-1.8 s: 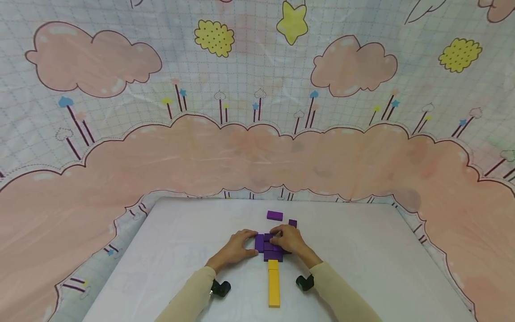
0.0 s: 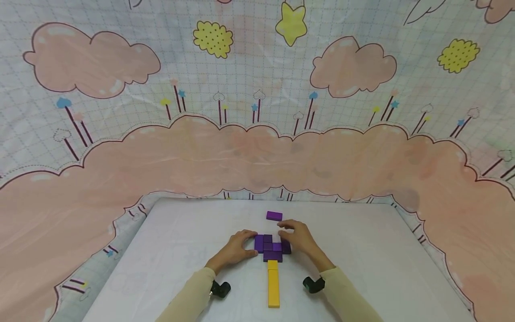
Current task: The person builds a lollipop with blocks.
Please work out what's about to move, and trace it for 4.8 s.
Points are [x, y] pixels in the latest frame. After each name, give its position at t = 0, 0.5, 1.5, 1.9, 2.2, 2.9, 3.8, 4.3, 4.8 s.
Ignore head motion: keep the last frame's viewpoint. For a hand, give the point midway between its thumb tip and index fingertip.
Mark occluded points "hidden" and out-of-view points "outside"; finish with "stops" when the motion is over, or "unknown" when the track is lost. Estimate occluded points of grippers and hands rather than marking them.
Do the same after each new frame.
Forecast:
right hand: [273, 229] [282, 226] [293, 224] stops

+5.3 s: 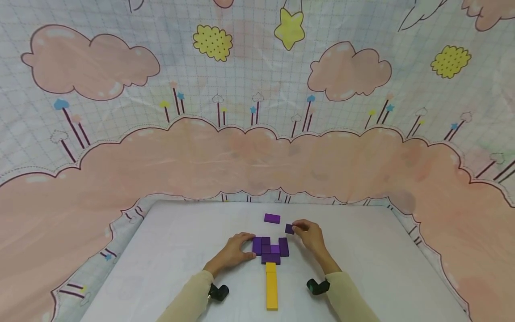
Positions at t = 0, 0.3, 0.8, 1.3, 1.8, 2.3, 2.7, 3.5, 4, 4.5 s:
small dark purple square block: [290, 229] [287, 231] [282, 233] [278, 236] [275, 238] stops
right hand: [287, 226] [285, 227] [280, 230] [276, 232] [274, 234] stops

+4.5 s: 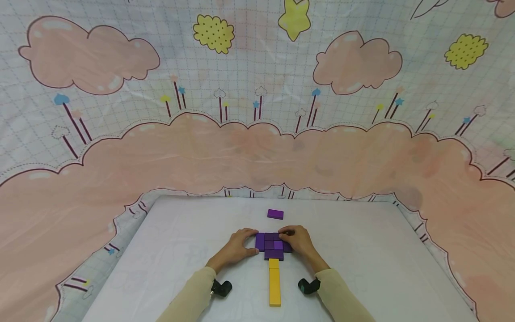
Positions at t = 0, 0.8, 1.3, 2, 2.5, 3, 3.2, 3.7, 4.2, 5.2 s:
right hand: [274, 234] [277, 233] [279, 234] [279, 230] [280, 223] [279, 214] stops

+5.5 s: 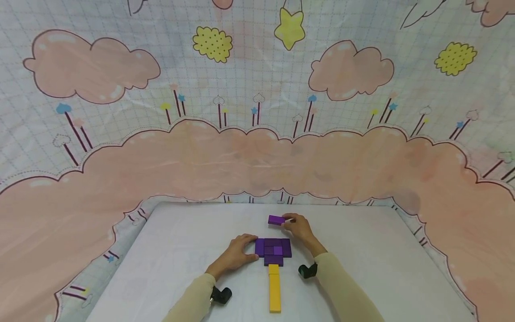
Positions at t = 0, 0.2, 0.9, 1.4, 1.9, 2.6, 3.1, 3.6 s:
bright purple rectangular block: [276, 220] [276, 221] [274, 224] [273, 229] [273, 231] [272, 235] [272, 235] hidden
right hand: [277, 221] [277, 222] [275, 225] [274, 229] [274, 231] stops

